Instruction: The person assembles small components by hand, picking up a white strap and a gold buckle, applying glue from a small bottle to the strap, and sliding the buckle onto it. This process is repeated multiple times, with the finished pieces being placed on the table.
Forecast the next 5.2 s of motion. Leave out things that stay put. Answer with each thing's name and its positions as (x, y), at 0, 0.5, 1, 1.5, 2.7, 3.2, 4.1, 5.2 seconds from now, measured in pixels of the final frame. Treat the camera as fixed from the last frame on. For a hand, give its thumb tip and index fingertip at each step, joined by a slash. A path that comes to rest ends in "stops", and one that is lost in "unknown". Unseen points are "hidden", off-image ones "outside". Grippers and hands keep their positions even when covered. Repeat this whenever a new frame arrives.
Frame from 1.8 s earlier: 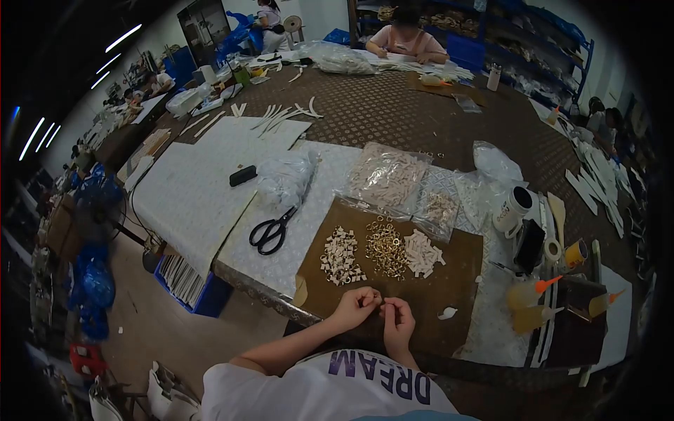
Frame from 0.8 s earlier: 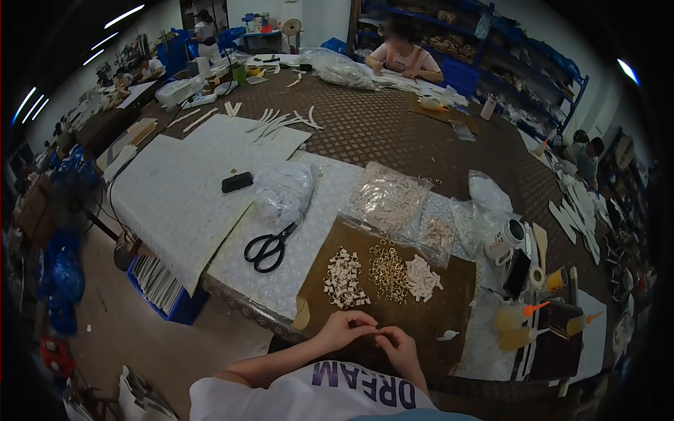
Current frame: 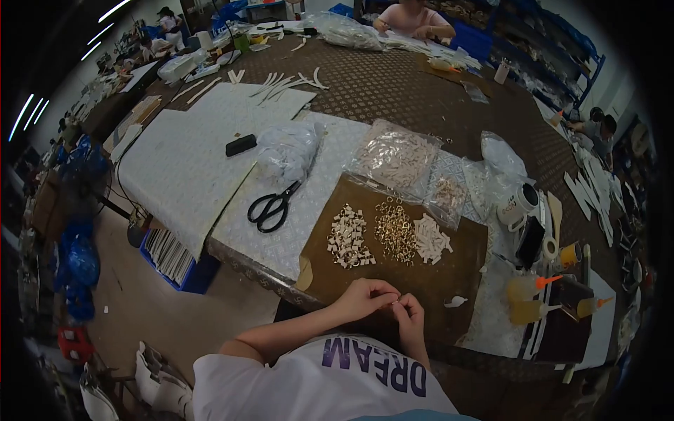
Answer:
small white glue bottle: (456, 301) (456, 301) (456, 301) (456, 301) (456, 301) (456, 301) (456, 301) (432, 312)
small white strap: hidden hidden hidden hidden (392, 283) (391, 292) (399, 298) (405, 300)
small gold buckle: hidden hidden hidden hidden (388, 282) (389, 293) (397, 299) (403, 301)
left hand: (392, 300)/(396, 296) (386, 295)/(389, 294) (366, 254)/(370, 248) (373, 259)/(376, 255) (386, 277)/(394, 276) (387, 292)/(392, 288) (389, 297)/(393, 292) (400, 298)/(402, 293)
right hand: (394, 304)/(398, 311) (387, 302)/(392, 309) (420, 271)/(423, 268) (425, 242)/(428, 240) (397, 286)/(394, 282) (396, 291)/(397, 289) (402, 300)/(404, 297) (431, 321)/(438, 308)

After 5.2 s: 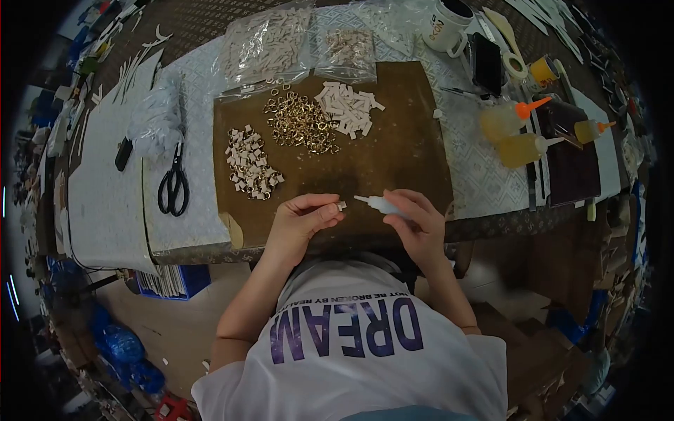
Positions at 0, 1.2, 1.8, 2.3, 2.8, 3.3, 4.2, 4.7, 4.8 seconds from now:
small white glue bottle: (383, 205) (379, 206) (415, 171) (420, 162) stops
small white strap: (341, 205) (340, 207) (340, 210) (338, 208) (318, 197) (319, 201) (311, 196) (311, 190) (314, 191)
small white strap: hidden hidden hidden hidden hidden hidden (347, 133) (332, 177) (331, 175)
left hand: (331, 208)/(334, 198) (328, 209)/(332, 200) (333, 210)/(335, 202) (331, 209)/(319, 203) (317, 194)/(298, 200) (316, 201)/(298, 213) (311, 199)/(291, 213) (308, 193)/(289, 208) (311, 194)/(297, 205)
right hand: (388, 217)/(389, 197) (382, 214)/(380, 193) (413, 182)/(413, 161) (414, 168)/(420, 154) (376, 176)/(380, 166) (353, 136)/(364, 136) (349, 140)/(354, 136) (338, 184)/(336, 178) (332, 190)/(331, 182)

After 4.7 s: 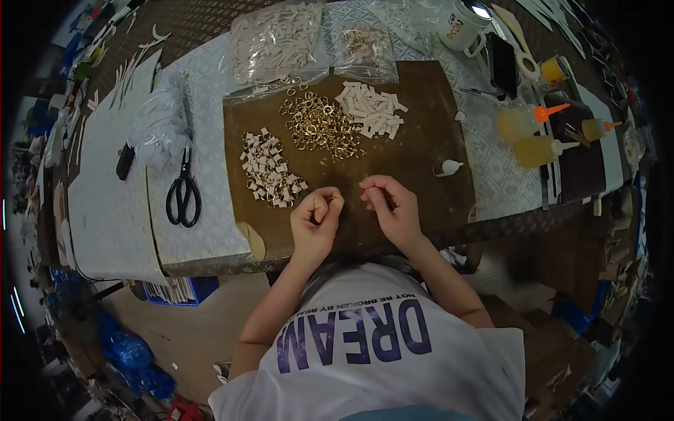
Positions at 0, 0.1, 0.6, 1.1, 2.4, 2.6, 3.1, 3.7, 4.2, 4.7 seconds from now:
small white strap: (341, 199) (344, 200) (357, 222) (312, 205) hidden hidden hidden hidden hidden hidden
small white strap: (362, 184) (362, 183) (363, 216) (339, 206) (364, 198) (362, 202) (359, 215) (365, 220) stops
small gold buckle: hidden hidden hidden hidden (361, 199) (359, 203) (358, 218) (363, 223) stops
left hand: (338, 202)/(319, 219) (341, 202)/(328, 216) (352, 224)/(356, 215) (305, 201)/(311, 197) (356, 207)/(356, 191) (355, 212)/(357, 194) (349, 214)/(360, 204) (355, 219)/(360, 207) (357, 215)/(357, 205) (359, 215)/(360, 206)
right hand: (369, 192)/(366, 186) (363, 198)/(361, 190) (364, 229)/(369, 225) (347, 218)/(340, 216) (374, 200)/(368, 197) (372, 203)/(367, 199) (369, 206)/(366, 204) (370, 218)/(373, 213) (423, 203)/(431, 194) (437, 182)/(446, 160)

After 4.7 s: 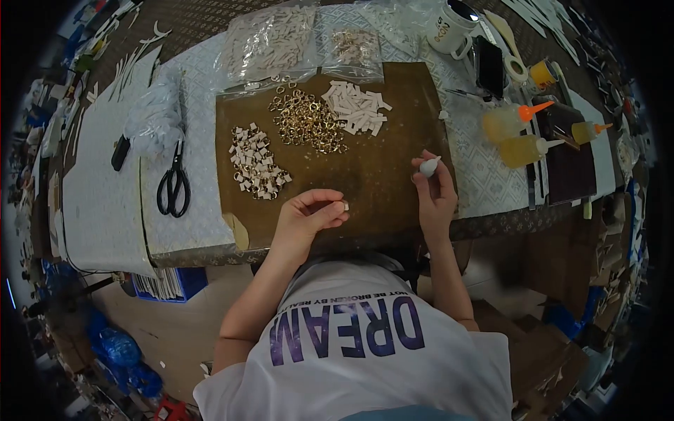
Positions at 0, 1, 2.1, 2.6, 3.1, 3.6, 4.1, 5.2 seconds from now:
small white glue bottle: (429, 166) (380, 210) (399, 197) (384, 212) (425, 174) (428, 169) stops
small white strap: (345, 206) (343, 203) (345, 207) (345, 205) (344, 208) (345, 209) (339, 207) (310, 196)
left hand: (338, 205)/(339, 197) (334, 204)/(335, 195) (335, 207)/(337, 198) (335, 206)/(336, 198) (335, 208)/(335, 200) (336, 209)/(337, 201) (333, 207)/(321, 207) (310, 197)/(292, 208)
right hand: (417, 176)/(426, 155) (377, 219)/(383, 199) (401, 205)/(400, 188) (380, 221)/(385, 203) (420, 187)/(421, 167) (421, 174)/(427, 159) (449, 192)/(467, 184) (357, 117)/(359, 115)

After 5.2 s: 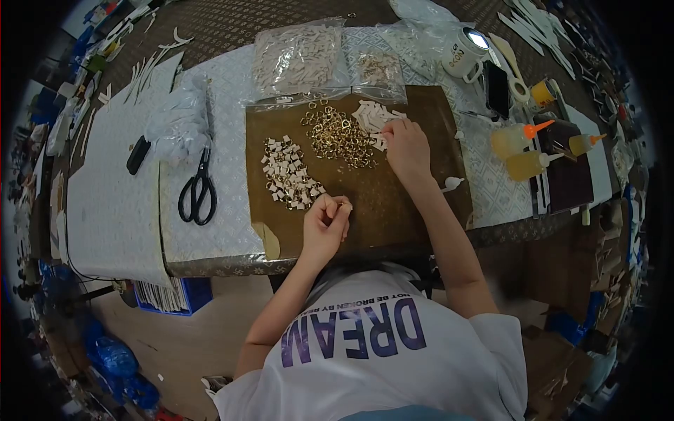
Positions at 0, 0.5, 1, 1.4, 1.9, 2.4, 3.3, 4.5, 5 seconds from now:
small white strap: (349, 206) (349, 206) (348, 206) (352, 203) (363, 211) (368, 213) hidden hidden hidden
small white strap: hidden hidden (381, 151) (368, 199) (368, 206) (372, 208) (391, 192) (382, 212) (391, 209)
small gold buckle: hidden hidden hidden hidden hidden hidden (362, 164) (380, 211) (389, 210)
left hand: (348, 207)/(331, 217) (347, 207)/(331, 217) (348, 208)/(332, 218) (351, 206)/(340, 215) (357, 215)/(359, 208) (361, 215)/(365, 207) (360, 170)/(358, 165) (378, 212)/(380, 202) (384, 210)/(384, 201)
right hand: (386, 135)/(388, 133) (388, 137)/(389, 131) (389, 156)/(387, 155) (376, 204)/(374, 200) (372, 216)/(373, 210) (377, 217)/(378, 214) (401, 194)/(394, 187) (390, 215)/(390, 213) (436, 206)/(455, 191)

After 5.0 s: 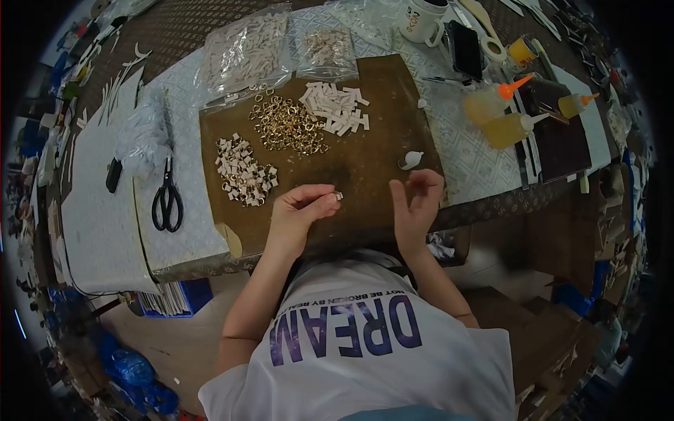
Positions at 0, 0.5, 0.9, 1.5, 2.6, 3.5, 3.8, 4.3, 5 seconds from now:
small white glue bottle: (413, 159) (402, 173) (369, 203) (363, 208) (409, 161) (416, 157) stops
small white strap: (338, 196) (335, 198) (330, 196) (332, 204) (325, 202) (310, 192) (306, 195) stops
small gold buckle: (336, 198) (333, 200) (327, 198) (330, 206) (323, 204) hidden hidden hidden hidden
small white strap: hidden hidden hidden hidden hidden hidden (339, 131) (334, 155) (325, 183)
left hand: (330, 198)/(331, 188) (325, 199)/(328, 190) (317, 199)/(321, 189) (323, 207)/(325, 197) (316, 203)/(317, 195) (307, 192)/(289, 196) (303, 197)/(285, 201) (305, 200)/(287, 203) (308, 199)/(286, 209)
right hand: (394, 186)/(415, 167) (391, 185)/(398, 156) (365, 214)/(369, 190) (363, 218)/(363, 196) (402, 170)/(408, 152) (369, 166)/(369, 158) (347, 133)/(344, 127) (345, 158)/(350, 154) (338, 195)/(332, 190)

